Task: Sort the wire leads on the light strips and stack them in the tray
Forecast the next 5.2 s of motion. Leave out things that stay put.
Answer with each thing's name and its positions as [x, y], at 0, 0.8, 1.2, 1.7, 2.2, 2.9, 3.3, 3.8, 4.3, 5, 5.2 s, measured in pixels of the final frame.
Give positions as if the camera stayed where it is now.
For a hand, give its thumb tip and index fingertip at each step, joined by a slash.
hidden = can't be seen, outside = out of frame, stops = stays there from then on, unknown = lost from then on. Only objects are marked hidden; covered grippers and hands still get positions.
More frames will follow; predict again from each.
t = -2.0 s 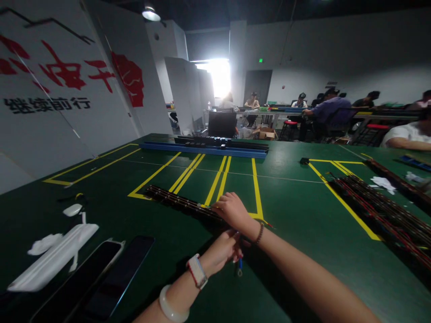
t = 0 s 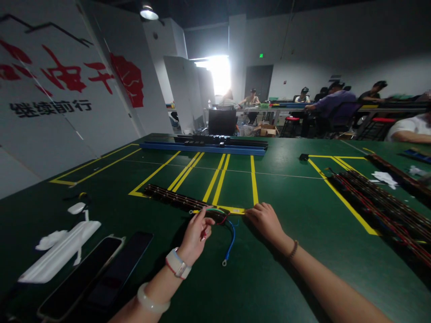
left hand: [207, 208]/[212, 209] [235, 231]/[230, 236] [236, 228]/[237, 230] [235, 226]/[236, 232] [237, 227]/[240, 233] [236, 225]/[236, 241] [236, 226]/[240, 239] [234, 228]/[238, 234] [232, 228]/[236, 229] [240, 231]/[240, 232] [238, 233]/[241, 234]
right hand: [247, 214]/[247, 215] [242, 221]/[245, 219] [238, 231]/[240, 229] [236, 232]/[236, 225] [239, 231]/[240, 235] [240, 241]/[246, 238] [252, 225]/[260, 230] [250, 216]/[255, 214] [243, 238]/[234, 237] [217, 207]/[217, 208] [213, 208]/[216, 213]

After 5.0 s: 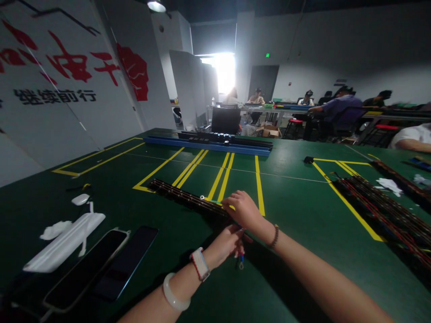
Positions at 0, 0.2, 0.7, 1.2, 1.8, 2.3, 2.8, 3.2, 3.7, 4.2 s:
left hand: [247, 231]/[246, 231] [245, 232]/[246, 233] [243, 230]/[245, 232] [240, 234]/[234, 244] [227, 224]/[227, 226] [230, 209]/[229, 212] [243, 234]/[242, 231] [239, 235]/[239, 235] [242, 230]/[240, 234] [242, 225]/[240, 233]
right hand: [225, 206]/[223, 207] [219, 206]/[222, 211] [243, 214]/[241, 209] [248, 218]/[248, 219] [247, 221]/[248, 220] [248, 222]/[247, 221] [249, 221]/[247, 220] [246, 229]/[246, 228] [242, 238]/[247, 232] [239, 240]/[248, 235]

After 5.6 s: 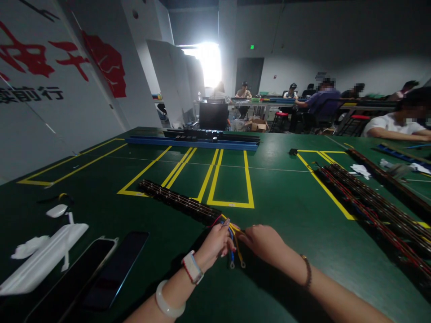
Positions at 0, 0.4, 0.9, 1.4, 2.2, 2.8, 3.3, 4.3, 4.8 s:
left hand: [231, 219]/[234, 229] [231, 223]/[235, 234] [230, 222]/[237, 225] [231, 224]/[236, 226] [230, 225]/[234, 227] [228, 228]/[224, 236] [225, 223]/[222, 232] [229, 234]/[225, 238] [230, 220]/[230, 230]
right hand: [241, 235]/[250, 241] [244, 208]/[251, 212] [245, 236]/[235, 235] [226, 207]/[224, 204] [230, 203]/[228, 199] [243, 214]/[240, 213] [243, 214]/[239, 214] [240, 218]/[239, 217] [233, 226]/[235, 226]

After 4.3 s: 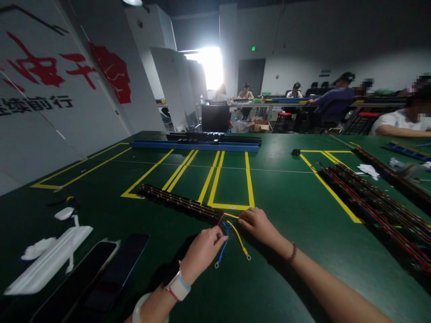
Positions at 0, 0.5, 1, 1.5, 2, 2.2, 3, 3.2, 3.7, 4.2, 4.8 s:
left hand: [228, 237]/[224, 241] [229, 223]/[229, 233] [229, 226]/[232, 229] [232, 218]/[233, 230] [231, 223]/[237, 231] [232, 224]/[237, 231] [234, 223]/[238, 229] [233, 224]/[239, 226] [235, 225]/[236, 230] [235, 228]/[236, 226] [232, 227]/[229, 239]
right hand: [240, 221]/[239, 219] [232, 229]/[235, 229] [232, 227]/[233, 226] [233, 233]/[230, 224] [242, 237]/[250, 241] [245, 232]/[252, 239] [247, 224]/[244, 219] [245, 242]/[238, 239] [214, 211]/[215, 209] [206, 209]/[205, 202] [246, 218]/[243, 216]

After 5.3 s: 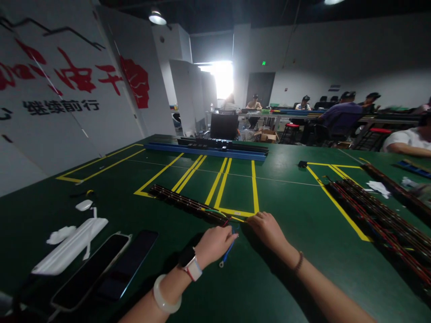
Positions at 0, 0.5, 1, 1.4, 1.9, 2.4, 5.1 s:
dark light strip with yellow and blue leads: [189, 205] [190, 203] [189, 206] [191, 202] [220, 179] [224, 173] [224, 173]
long black light strip with red wiring: [376, 228] [376, 228] [376, 228] [376, 228] [376, 228] [376, 228] [280, 218]
left hand: [235, 233]/[230, 240] [203, 220]/[201, 211] [195, 218]/[192, 208] [195, 219]/[194, 211] [196, 220]/[196, 212] [199, 222]/[199, 214] [195, 221]/[196, 214]
right hand: [250, 222]/[247, 221] [224, 217]/[223, 215] [245, 221]/[243, 213] [223, 215]/[227, 208] [247, 181]/[250, 176] [254, 202]/[251, 189] [360, 272]/[364, 248]

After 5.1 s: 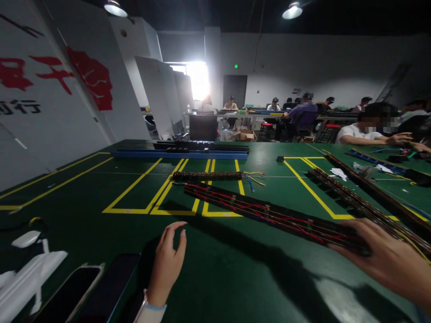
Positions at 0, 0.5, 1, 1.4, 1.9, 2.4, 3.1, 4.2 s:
long black light strip with red wiring: [268, 214] [171, 219] [160, 220] stops
left hand: [185, 233]/[185, 225] [185, 234]/[188, 226] [191, 235]/[193, 228] [226, 244]/[229, 246] [235, 229]/[241, 235] stops
right hand: [340, 250]/[340, 228] [209, 224]/[221, 216] [227, 215]/[223, 208] [242, 224]/[239, 223] [242, 233]/[241, 224] [241, 231]/[242, 234] [245, 225]/[247, 227] [253, 245]/[243, 239]

